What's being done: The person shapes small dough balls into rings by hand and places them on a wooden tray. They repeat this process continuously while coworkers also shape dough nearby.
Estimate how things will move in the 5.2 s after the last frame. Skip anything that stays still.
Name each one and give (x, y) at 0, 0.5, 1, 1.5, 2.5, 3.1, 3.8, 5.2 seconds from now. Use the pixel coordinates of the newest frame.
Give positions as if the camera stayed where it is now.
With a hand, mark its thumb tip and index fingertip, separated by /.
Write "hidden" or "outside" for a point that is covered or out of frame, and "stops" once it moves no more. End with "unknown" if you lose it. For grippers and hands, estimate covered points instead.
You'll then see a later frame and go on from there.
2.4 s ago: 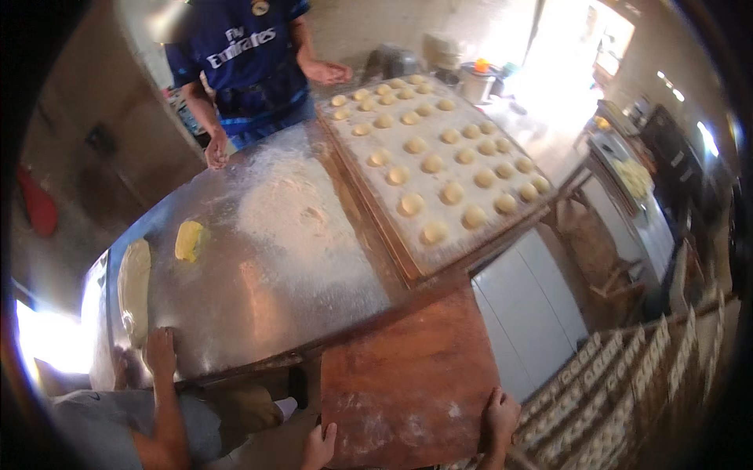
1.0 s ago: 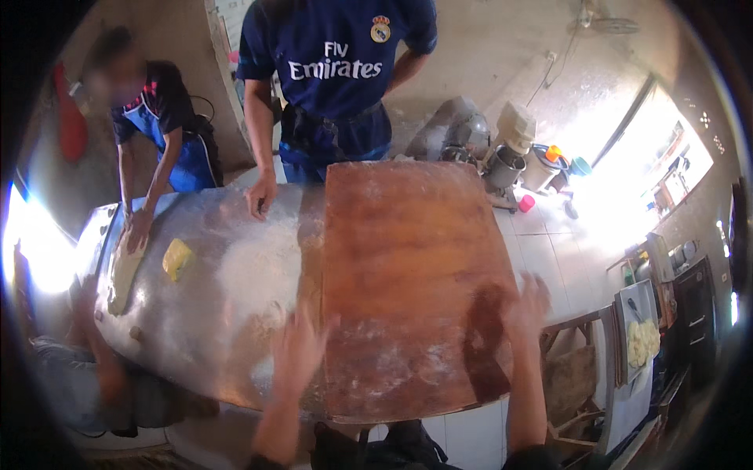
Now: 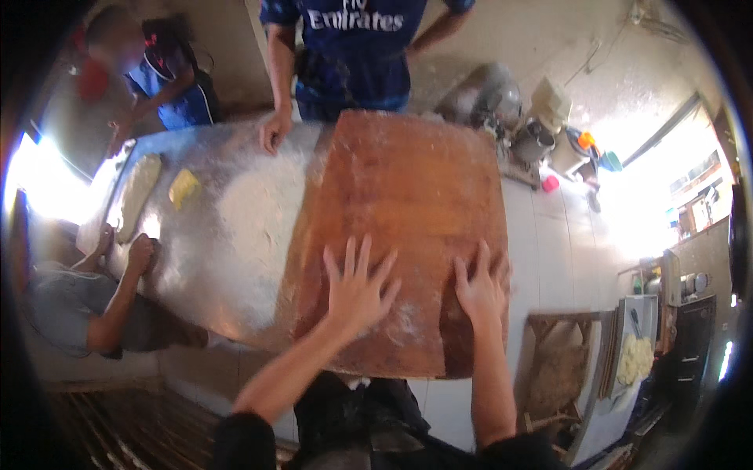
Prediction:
bare brown wooden board: (406, 241) (399, 257) outside (312, 421) hidden hidden hidden hidden
floured wooden dough tray: (401, 261) (401, 261) (401, 261) (401, 261) (411, 253) (401, 246) (403, 235) (403, 235)
small dough piece: (325, 340) (325, 340) (325, 340) (325, 340) (304, 345) (320, 336) (218, 247) (246, 254)
small dough piece: (377, 350) (377, 350) (377, 350) (377, 350) (354, 360) (363, 348) (243, 241) (225, 317)
small dough piece: (323, 307) (323, 307) (323, 307) (323, 307) (299, 306) (322, 302) stops
small dough piece: (376, 317) (376, 317) (376, 317) (376, 317) (346, 327) (367, 316) stops
small dough piece: (422, 326) (422, 326) (422, 326) (422, 326) (404, 334) (415, 321) stops
small dough piece: (426, 355) (426, 355) (426, 355) (426, 355) (397, 376) (409, 357) stops
small dough piece: (458, 326) (458, 326) (458, 326) (458, 326) (442, 337) (446, 325) stops
small dough piece: (462, 361) (462, 361) (462, 361) (462, 361) (444, 377) (447, 360) stops
small dough piece: (489, 357) (489, 357) (489, 357) (489, 357) (473, 375) (472, 359) stops
left hand: (394, 275)/(394, 245) (324, 292)/(299, 283) (306, 434)/(307, 410) (243, 381)/(243, 369) (277, 346)/(272, 342) (311, 352)/(301, 338) (253, 259)/(251, 248) (264, 320)/(252, 301)
right hand: (465, 262)/(493, 243) (500, 283)/(516, 292) outside outside (396, 335)/(403, 331) (407, 388)/(407, 379) (285, 249)/(287, 239) (271, 317)/(269, 301)

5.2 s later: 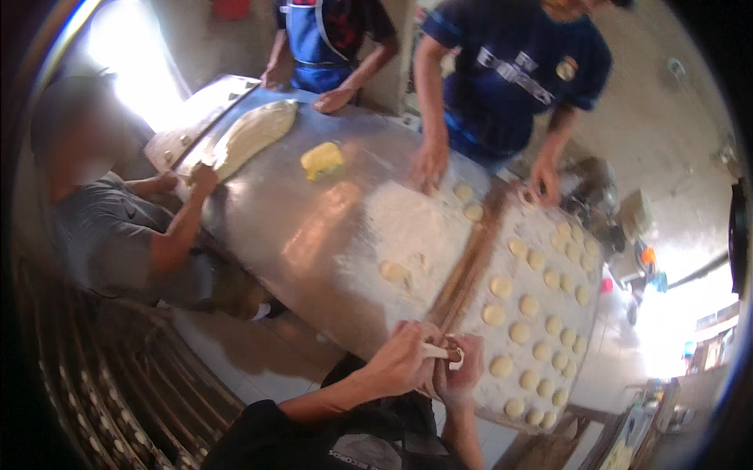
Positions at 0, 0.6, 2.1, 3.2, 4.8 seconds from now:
small dough piece: (440, 351) hidden (449, 378) stops
small dough piece: (476, 345) (476, 345) (476, 345) (411, 275) (413, 294)
small dough piece: (501, 367) (501, 367) (501, 367) (428, 271) hidden
left hand: (431, 353)/(437, 334) (460, 396)/(464, 390) (453, 351)/(452, 322) (417, 285)/(418, 272) (479, 329)/(488, 326)
right hand: (440, 352)/(451, 338) (454, 406)/(462, 380) (471, 372)/(498, 361) (434, 279)/(440, 274) (478, 341)/(497, 321)

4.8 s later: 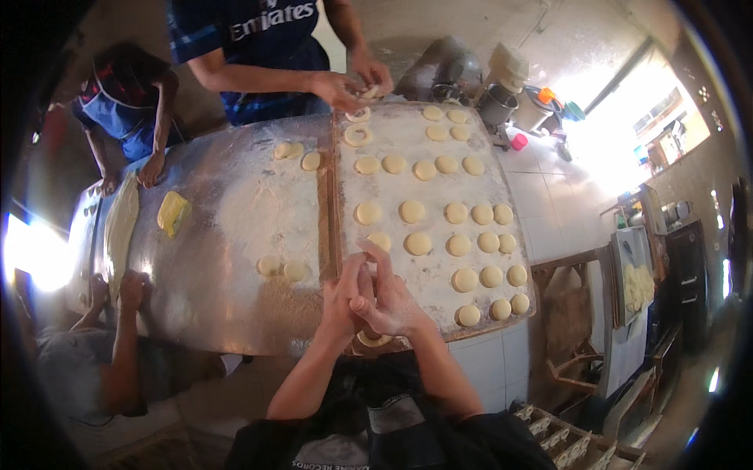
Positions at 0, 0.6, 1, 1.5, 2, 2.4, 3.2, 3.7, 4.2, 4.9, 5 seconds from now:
small dough piece: (295, 271) (295, 271) (295, 271) (287, 268) (266, 297) (267, 316) (388, 320) (403, 322) (415, 323) stops
small dough piece: hidden (374, 246) (362, 280) stops
left hand: (359, 269)/(368, 261) (360, 252)/(351, 240) (353, 277)/(333, 251) (285, 289)/(283, 278) (263, 307)/(258, 299) (257, 313)/(247, 293) (375, 291)/(382, 282) (427, 290)/(427, 276) (402, 289)/(380, 262) (379, 322)/(359, 280) (331, 309)/(307, 276)
right hand: (365, 282)/(374, 250) (374, 246)/(386, 230) (367, 269)/(380, 240) (289, 273)/(292, 256) (280, 275)/(280, 242) (277, 294)/(272, 268) (400, 322)/(399, 266) (432, 302)/(426, 269) (446, 285)/(469, 257) (401, 291)/(398, 262) (330, 272)/(322, 256)

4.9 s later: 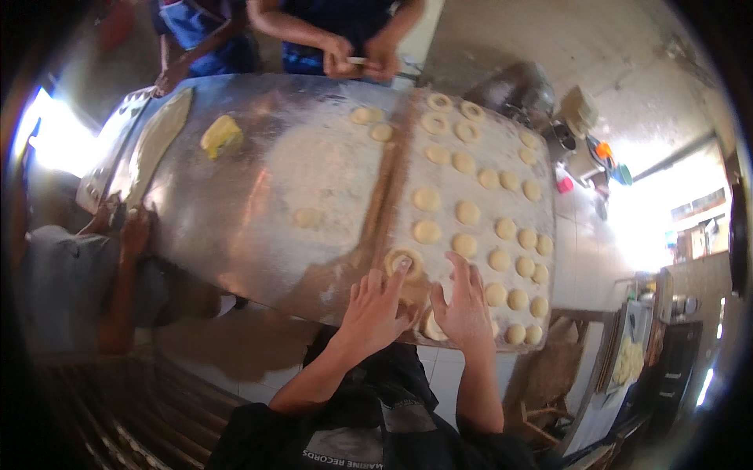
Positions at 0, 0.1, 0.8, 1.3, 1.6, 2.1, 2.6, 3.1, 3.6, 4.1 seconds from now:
small dough piece: (307, 217) (307, 217) (309, 236) (323, 249) (376, 262) (465, 282) (487, 294) (448, 280) (445, 278) (443, 277)
small dough piece: (494, 294) (494, 294) (494, 294) (494, 294) (494, 294) (494, 294) (494, 294) (494, 294) (494, 294) (420, 247)
small dough piece: (488, 330) (488, 330) (488, 330) (488, 330) (488, 330) (488, 330) (488, 330) (488, 330) (488, 330) (457, 241)
left hand: (407, 310)/(403, 262) (364, 281)/(351, 240) (301, 243)/(302, 231) (303, 244)/(302, 206) (365, 245)/(369, 224) (447, 262)/(452, 254) (464, 258)/(465, 246) (444, 251)/(432, 219) (462, 285)/(461, 252) (421, 259)/(416, 239)
right hand: (441, 287)/(449, 258) (378, 244)/(375, 226) (309, 236)/(328, 209) (338, 234)/(350, 211) (390, 242)/(393, 209) (490, 273)/(468, 248) (525, 271)/(502, 241) (464, 262)/(485, 242) (510, 300)/(521, 289) (454, 242)/(465, 225)

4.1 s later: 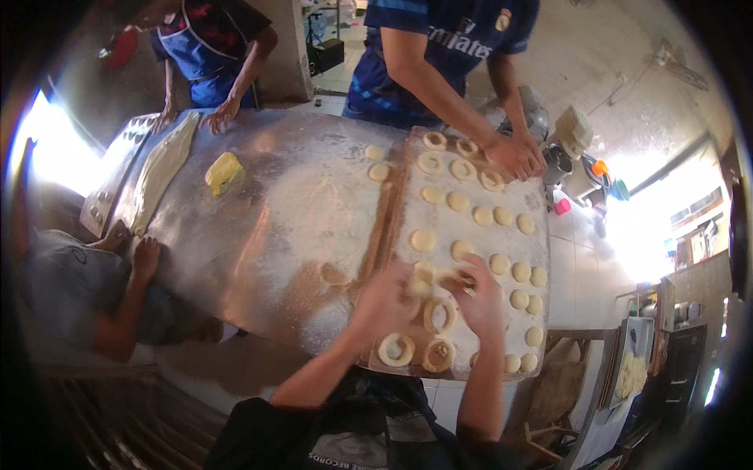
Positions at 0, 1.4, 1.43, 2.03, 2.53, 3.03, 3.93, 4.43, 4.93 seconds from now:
small dough piece: (418, 286) (311, 256) stops
small dough piece: (452, 280) (338, 291) (352, 296) (474, 340) (498, 331) (472, 317) stops
small dough piece: (514, 329) (514, 329) (514, 329) hidden hidden hidden (479, 376) (400, 326) (330, 275)
small dough piece: (512, 364) (512, 364) (512, 364) (512, 364) (512, 364) (512, 364) (504, 360) (339, 224) (304, 248)
left hand: (419, 297)/(413, 278) (334, 274)/(337, 256) (340, 275)/(344, 259) (460, 306)/(464, 300) (498, 313)/(496, 296) (460, 321)/(463, 279) (476, 377)/(474, 360) (326, 260)/(322, 247) (304, 260)/(308, 244)
right hand: (450, 280)/(460, 263) (341, 287)/(347, 242) (353, 289)/(359, 245) (501, 333)/(497, 297) (511, 311)/(504, 289) (475, 313)/(498, 291) (498, 359)/(509, 352) (343, 225)/(348, 217) (318, 239)/(327, 217)

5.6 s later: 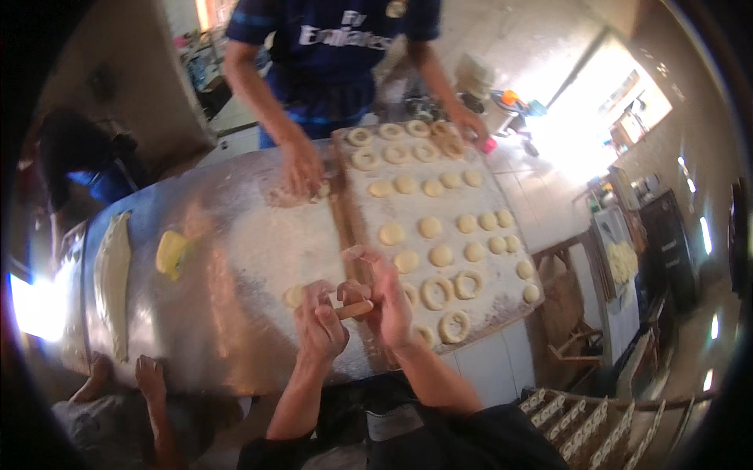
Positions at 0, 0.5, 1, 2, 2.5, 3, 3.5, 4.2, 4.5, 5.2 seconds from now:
small dough piece: (354, 309) (484, 309) stops
small dough piece: (525, 269) (525, 269) (525, 269) (525, 269) (525, 269) (378, 276) (323, 307) stops
small dough piece: (531, 294) (531, 294) (531, 294) (531, 294) (524, 291) (464, 276) (322, 255) (288, 293) (310, 309) hidden
left hand: (327, 300)/(329, 283) (464, 300)/(464, 291) (506, 288)/(505, 282) (472, 315)/(463, 277) (515, 277)/(506, 264) (384, 279)/(375, 262) (299, 270)/(286, 255) (285, 294)/(272, 272) (298, 304)/(297, 281) (466, 283)/(464, 272)
right hand: (349, 288)/(333, 264) (494, 298)/(470, 257) (521, 286)/(509, 266) (481, 312)/(494, 273) (530, 294)/(535, 285) (465, 282)/(462, 267) (327, 253)/(327, 244) (304, 302)/(289, 271) (333, 282)/(323, 267) (511, 285)/(480, 251)

